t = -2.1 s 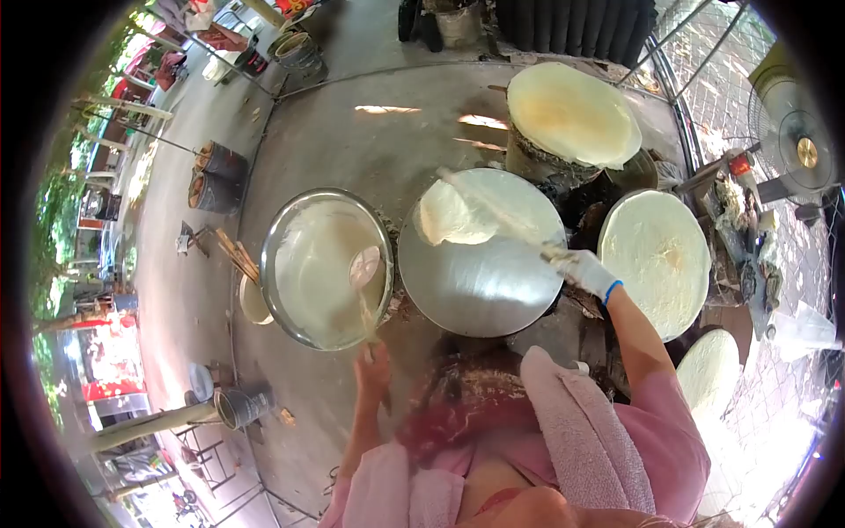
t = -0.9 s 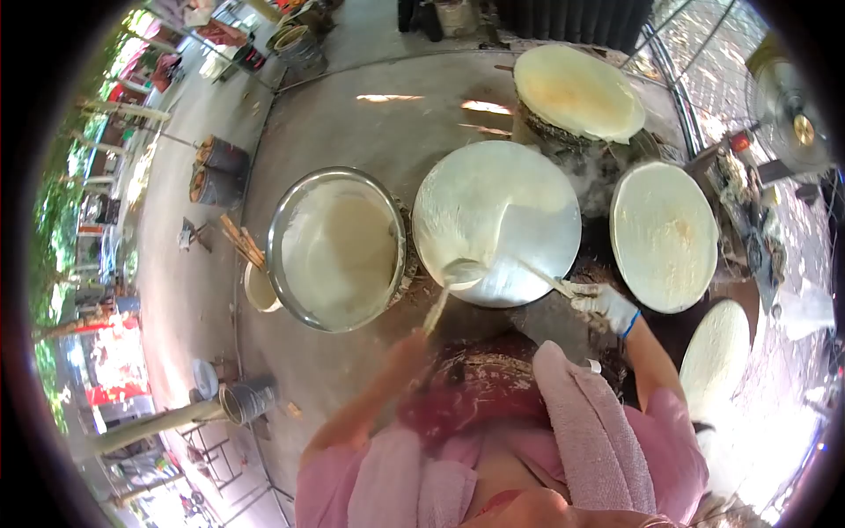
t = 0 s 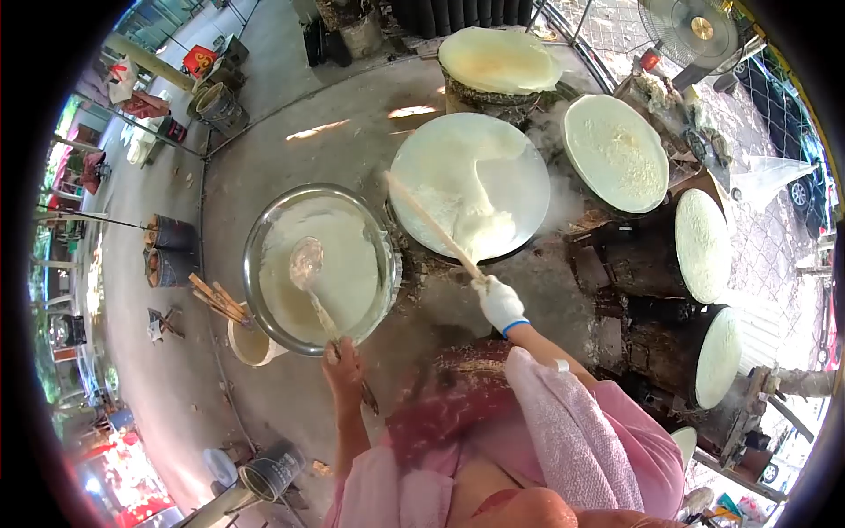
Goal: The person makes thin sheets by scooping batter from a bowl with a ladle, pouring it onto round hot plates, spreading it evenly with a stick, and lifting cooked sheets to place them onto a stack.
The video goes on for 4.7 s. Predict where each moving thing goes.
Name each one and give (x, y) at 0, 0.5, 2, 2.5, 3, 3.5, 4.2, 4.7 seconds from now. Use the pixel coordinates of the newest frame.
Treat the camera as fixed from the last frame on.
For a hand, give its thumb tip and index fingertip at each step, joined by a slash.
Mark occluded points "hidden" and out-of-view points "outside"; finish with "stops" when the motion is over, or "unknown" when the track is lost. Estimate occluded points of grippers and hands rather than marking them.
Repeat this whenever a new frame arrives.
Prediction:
metal ladle: (323, 314) (385, 307) (484, 154) (459, 212) (518, 152) (653, 148) (635, 153) (655, 157)
flat wooden spreading stick: (444, 238) (525, 223) (571, 234) (492, 239) (601, 213) (676, 178) (662, 180) (673, 183)
left hand: (348, 341)/(350, 349) (416, 335)/(417, 336) (488, 168)/(485, 177) (472, 221)/(476, 231) (496, 159)/(514, 165) (656, 156)/(656, 165) (636, 154)/(643, 162) (659, 166)/(659, 171)
right hand: (479, 284)/(488, 286) (551, 251)/(560, 256) (580, 253)/(574, 245) (502, 273)/(497, 271) (609, 275)/(616, 265) (682, 231)/(686, 222) (677, 224)/(679, 213) (675, 227)/(678, 222)

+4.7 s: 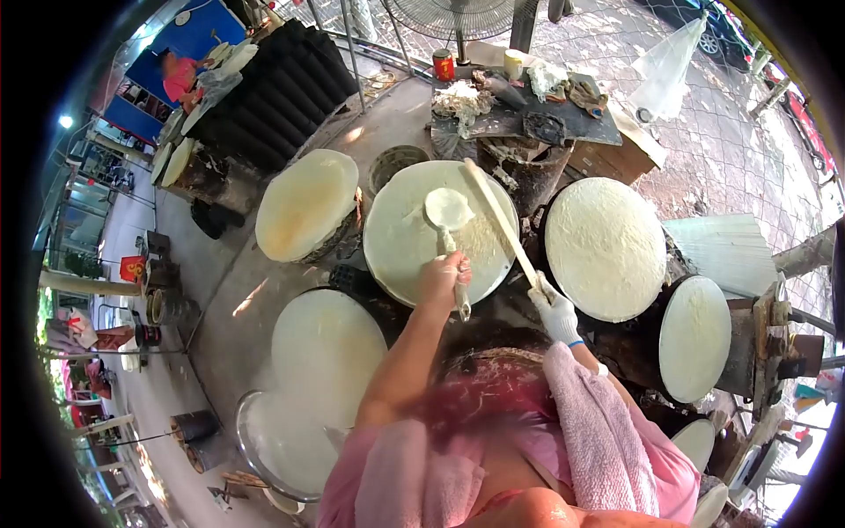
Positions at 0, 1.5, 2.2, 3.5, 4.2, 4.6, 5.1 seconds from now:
metal ladle: (450, 247) (412, 273) (370, 264) (640, 384) (733, 450) (744, 460) (733, 506)
flat wooden spreading stick: (510, 235) (484, 253) (467, 274) (690, 437) (727, 451) (756, 524) outside
pale thin round sheet: (695, 446) (695, 446) (695, 446) (695, 446) (682, 476) (719, 516) (694, 519)
left hand: (461, 252)/(463, 260) (416, 273)/(428, 281) (358, 283)/(372, 282) (621, 386)/(622, 402) (733, 444)/(722, 457) (744, 456)/(733, 465) (730, 510)/(721, 512)
right hand: (530, 294)/(540, 275) (516, 304)/(514, 297) (505, 310)/(508, 282) (650, 458)/(667, 468) (694, 478)/(704, 474) outside outside

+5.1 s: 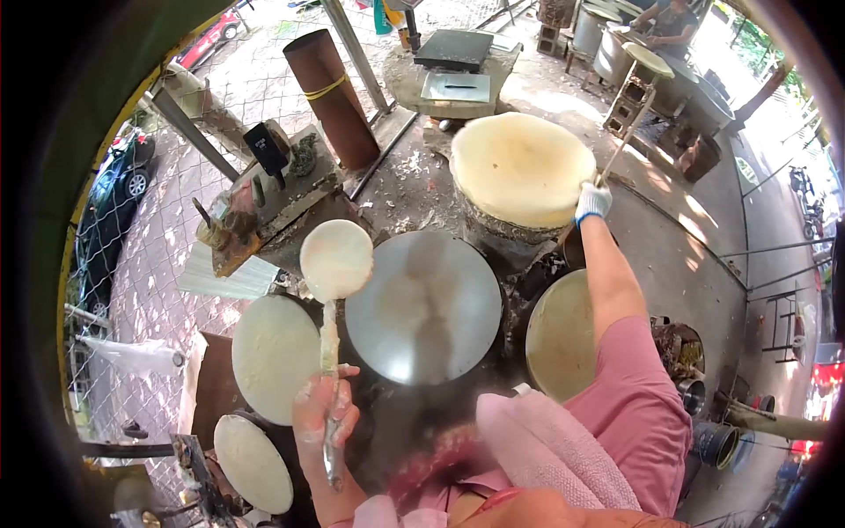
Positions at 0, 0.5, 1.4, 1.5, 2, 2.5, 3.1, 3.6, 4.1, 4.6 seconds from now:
metal ladle: (330, 337) (437, 299) (334, 304) (327, 312) (310, 349) (317, 382) (325, 349) (373, 397) (296, 403) (314, 423)
flat wooden spreading stick: (611, 161) (525, 233) (472, 310) (437, 304) (431, 308) (436, 270) (426, 322) (443, 356) (374, 354) (444, 360)
left hand: (321, 373)/(347, 372) (427, 338)/(422, 327) (339, 340)/(339, 336) (335, 347)/(336, 343) (329, 379)/(330, 379) (337, 406)/(339, 409) (339, 370)/(335, 377) (370, 431)/(367, 432) (310, 434)/(312, 430) (330, 451)/(332, 449)
right hand: (586, 180)/(593, 180) (540, 291)/(556, 270) (480, 359)/(490, 345) (456, 356)/(463, 344) (477, 339)/(475, 324) (487, 301)/(480, 290) (487, 321)/(476, 315) (500, 369)/(490, 358) (383, 388)/(389, 393) (456, 392)/(467, 395)

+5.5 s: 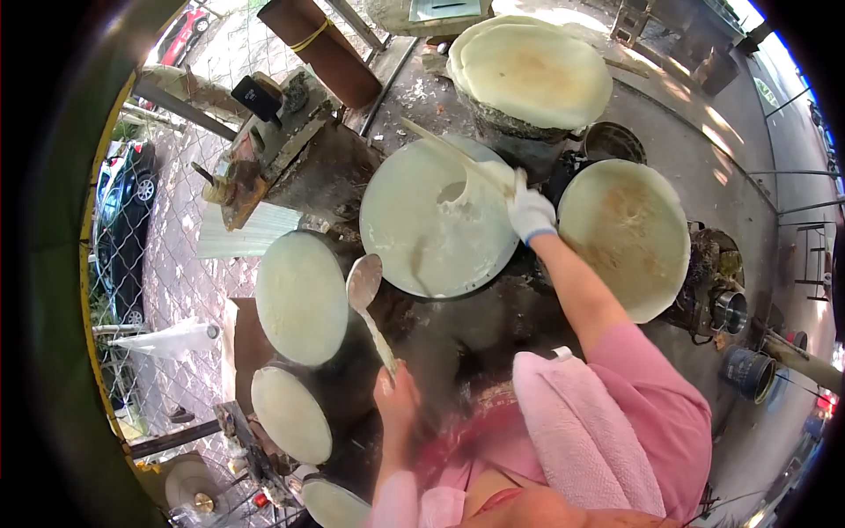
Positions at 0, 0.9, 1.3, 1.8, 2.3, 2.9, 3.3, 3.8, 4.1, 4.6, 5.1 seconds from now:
metal ladle: (376, 333) (406, 211) (416, 242) (370, 255) (369, 278) (370, 292) (390, 281) (393, 294) (360, 329) (357, 400) (414, 478)
flat wooden spreading stick: (469, 164) (497, 234) (476, 257) (488, 237) (621, 98) (606, 65) (662, 132) (651, 134) (654, 92) outside (499, 103)
thin round sheet with browned center: (623, 238) (623, 238) (623, 238) (623, 238) (623, 238) (623, 238) (623, 238) (634, 240) (657, 231) (611, 7) (521, 60)
left hand: (399, 365)/(404, 364) (416, 217)/(418, 226) (425, 252)/(425, 261) (355, 275)/(369, 272) (353, 306)/(375, 301) (359, 322)/(380, 314) (374, 315)/(398, 312) (374, 327)/(399, 325) (349, 353)/(367, 353) (359, 419)/(375, 415) (424, 502)/(435, 493)
right hand: (509, 192)/(523, 171) (533, 281)/(526, 270) (501, 315)/(501, 301) (493, 304)/(493, 287) (592, 123)/(602, 128) (592, 75)/(600, 69) (678, 186)/(683, 172) (688, 204)/(695, 182) (713, 183)/(714, 151) outside (553, 95)/(536, 80)

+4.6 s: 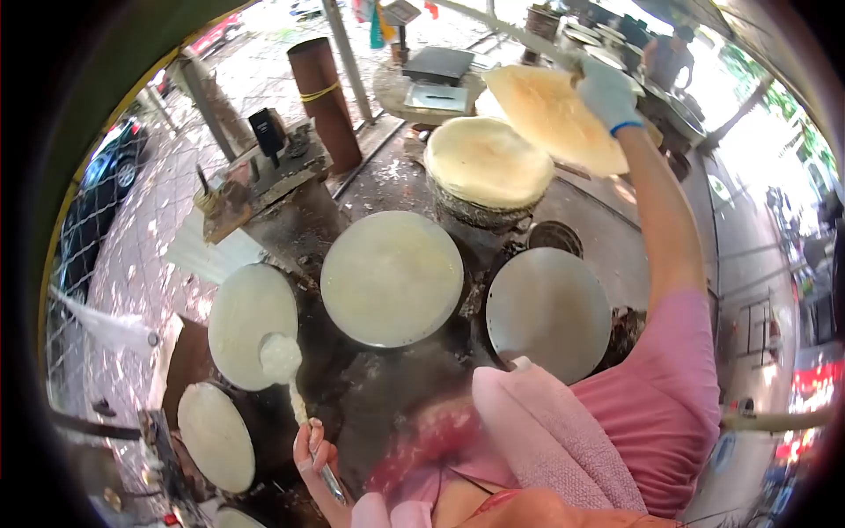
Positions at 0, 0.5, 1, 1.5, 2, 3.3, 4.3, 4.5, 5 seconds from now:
metal ladle: (298, 407) (340, 497) outside outside outside outside (570, 310) (526, 306) (491, 357)
flat wooden spreading stick: (522, 36) (458, 190) (449, 222) outside outside (529, 487) (617, 314) (601, 309) (608, 304)
thin round sheet with browned center: (557, 119) (484, 158) stops
left hand: (296, 425)/(312, 423) (348, 523)/(360, 513) outside outside outside outside (577, 336)/(564, 325) (548, 337)/(534, 330) (504, 387)/(499, 392)
right hand: (576, 79)/(570, 61) (502, 189)/(491, 175) (483, 257)/(474, 241) outside outside (582, 491)/(572, 477) (623, 359)/(627, 346) (607, 350)/(605, 342) (617, 350)/(616, 342)

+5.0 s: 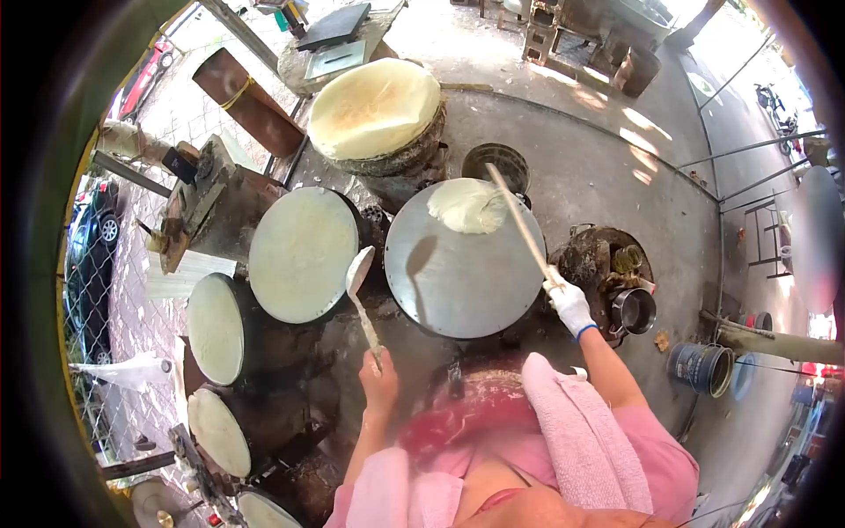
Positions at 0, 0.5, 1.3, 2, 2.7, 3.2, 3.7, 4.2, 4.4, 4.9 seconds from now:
metal ladle: (366, 321) (380, 343) (388, 376) (402, 326) (354, 387) (392, 404) (438, 401) (438, 412) (444, 401) (465, 270)
flat wooden spreading stick: (524, 231) (475, 242) (472, 262) (471, 261) (426, 310) (498, 304) (522, 253) (486, 211) (484, 239) (556, 265)
left hand: (384, 351)/(385, 356) (405, 365)/(409, 371) (415, 393)/(417, 399) (413, 354)/(404, 357) (378, 416)/(382, 415) (415, 433)/(416, 431) (466, 423)/(467, 422) (466, 430)/(466, 430) (470, 422)/(470, 423) (476, 287)/(477, 294)
right hand: (543, 287)/(546, 276) (521, 279)/(515, 272) (534, 265)/(523, 262) (528, 256)/(517, 253) (451, 352)/(461, 351) (522, 341)/(531, 345) (558, 291)/(562, 294) (542, 220)/(537, 200) (530, 255)/(523, 235) (584, 304)/(576, 296)

